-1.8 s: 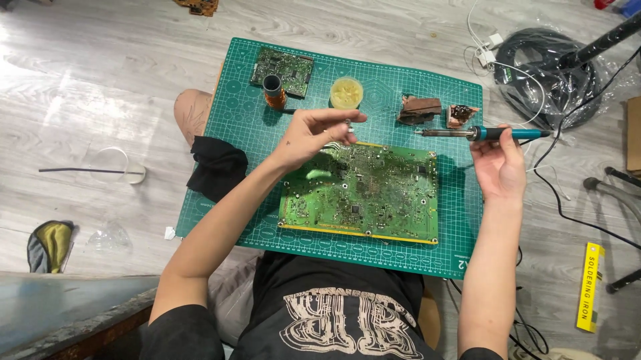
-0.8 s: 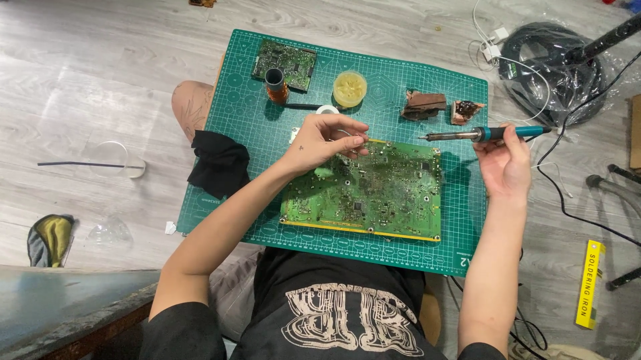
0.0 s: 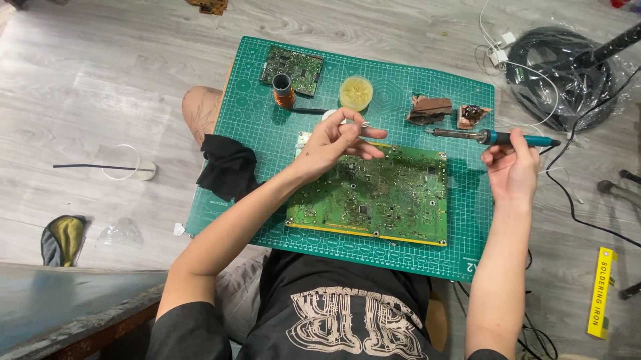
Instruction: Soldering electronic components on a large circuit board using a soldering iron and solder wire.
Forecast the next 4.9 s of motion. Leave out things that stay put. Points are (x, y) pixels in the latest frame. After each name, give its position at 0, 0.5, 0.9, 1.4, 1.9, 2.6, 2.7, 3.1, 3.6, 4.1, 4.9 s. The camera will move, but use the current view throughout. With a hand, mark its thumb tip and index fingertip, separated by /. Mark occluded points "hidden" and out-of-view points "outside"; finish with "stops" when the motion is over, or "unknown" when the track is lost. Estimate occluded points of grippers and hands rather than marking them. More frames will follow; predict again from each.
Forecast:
teal soldering iron: (492, 138) (491, 138) (489, 139) (489, 139) (490, 139) (491, 140) (491, 140) (491, 140) (490, 140) (490, 141) (479, 152)
small coil of solder wire: (363, 126) (362, 127) (361, 146) (363, 151) (363, 153) (366, 152) (366, 150) (362, 151) (367, 141) (380, 151) (417, 107)
left hand: (357, 127)/(364, 125) (358, 137)/(375, 113) (358, 157)/(377, 131) (360, 162)/(379, 137) (363, 168)/(377, 133) (362, 165)/(369, 143) (363, 165)/(370, 142) (361, 144)/(364, 148) (363, 137)/(367, 138) (372, 151)/(374, 148) (410, 101)/(410, 100)
right hand: (519, 129)/(510, 137) (519, 130)/(509, 138) (516, 131)/(509, 135) (516, 131)/(507, 137) (517, 130)/(508, 138) (517, 132)/(511, 135) (518, 132)/(511, 136) (518, 132)/(511, 136) (516, 132)/(508, 139) (516, 133)/(510, 138) (501, 135)/(498, 137)

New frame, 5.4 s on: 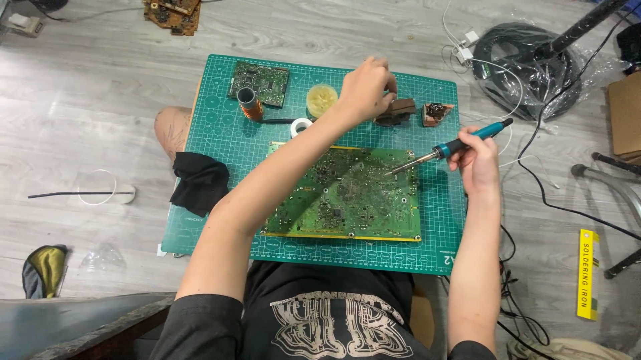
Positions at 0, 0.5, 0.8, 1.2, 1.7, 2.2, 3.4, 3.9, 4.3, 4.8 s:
black curved tweezers: (268, 161) (268, 161) (268, 161) (268, 161) (268, 161) (296, 156) (319, 151) stops
left hand: (387, 95)/(387, 96) (383, 97)/(384, 96) (385, 95)/(383, 93) (345, 99)/(338, 111) (304, 128)/(305, 134) (305, 152)/(297, 150) (314, 154)/(315, 155) (314, 154)/(313, 157) (316, 152)/(325, 150) (316, 149)/(319, 149)
right hand: (466, 134)/(463, 130) (466, 135)/(463, 132) (464, 135)/(463, 133) (468, 133)/(468, 136) (468, 129)/(463, 135) (465, 129)/(453, 135) stops

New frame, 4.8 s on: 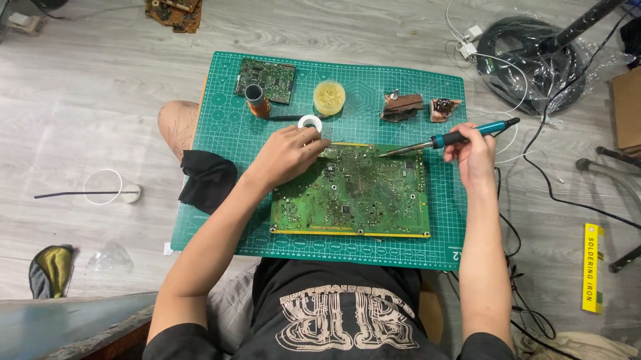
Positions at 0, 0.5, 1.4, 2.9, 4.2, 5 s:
black curved tweezers: (322, 147) (323, 150) (323, 152) (329, 158) stops
left hand: (321, 144)/(324, 144) (322, 146)/(327, 146) (323, 149)/(328, 150) (325, 163)/(326, 160) (327, 161)/(326, 156) (319, 157)/(330, 147)

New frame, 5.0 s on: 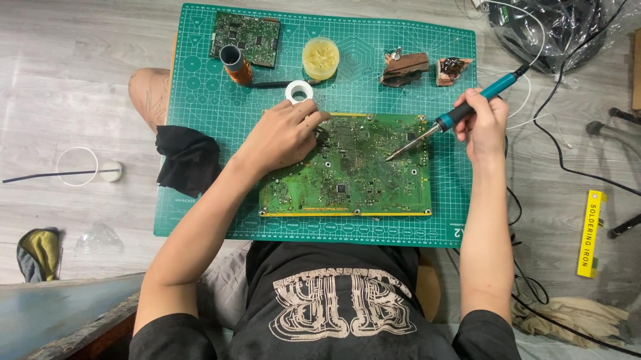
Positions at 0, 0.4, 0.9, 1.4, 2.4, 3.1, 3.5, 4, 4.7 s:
teal soldering iron: (455, 117) (457, 118) (456, 118) (461, 125) (459, 129) (458, 127) (458, 128) (458, 128) (438, 147)
left hand: (310, 128)/(322, 117) (307, 127)/(323, 116) (307, 127)/(321, 118) (308, 129)/(313, 122) (318, 129)/(312, 128) (317, 128)/(314, 123) stops
right hand: (472, 89)/(459, 105) (473, 92)/(461, 107) (473, 92)/(461, 107) (475, 92)/(463, 112) (467, 98)/(461, 117) (468, 97)/(461, 115) (468, 98)/(461, 117) (466, 99)/(460, 118) (444, 129)/(436, 138)

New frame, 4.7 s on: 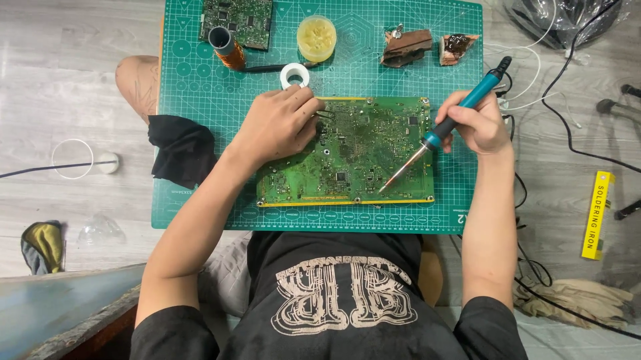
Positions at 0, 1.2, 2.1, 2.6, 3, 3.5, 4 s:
teal soldering iron: (443, 130) (436, 127) (436, 127) (437, 126) (446, 123) (485, 107) (465, 107)
black curved tweezers: (319, 114) (319, 113) (318, 114) (318, 113) (311, 103) (301, 90) (293, 94)
left hand: (316, 112)/(313, 109) (315, 113)/(312, 109) (316, 113)/(312, 111) (316, 111)/(312, 109) (309, 105)/(307, 94) (294, 94)/(298, 86) (282, 92)/(290, 75)
right hand: (450, 111)/(440, 121) (442, 106)/(432, 118) (442, 107)/(434, 118) (443, 106)/(434, 117) (458, 97)/(445, 111) (504, 75)/(490, 94) (477, 77)/(467, 93)

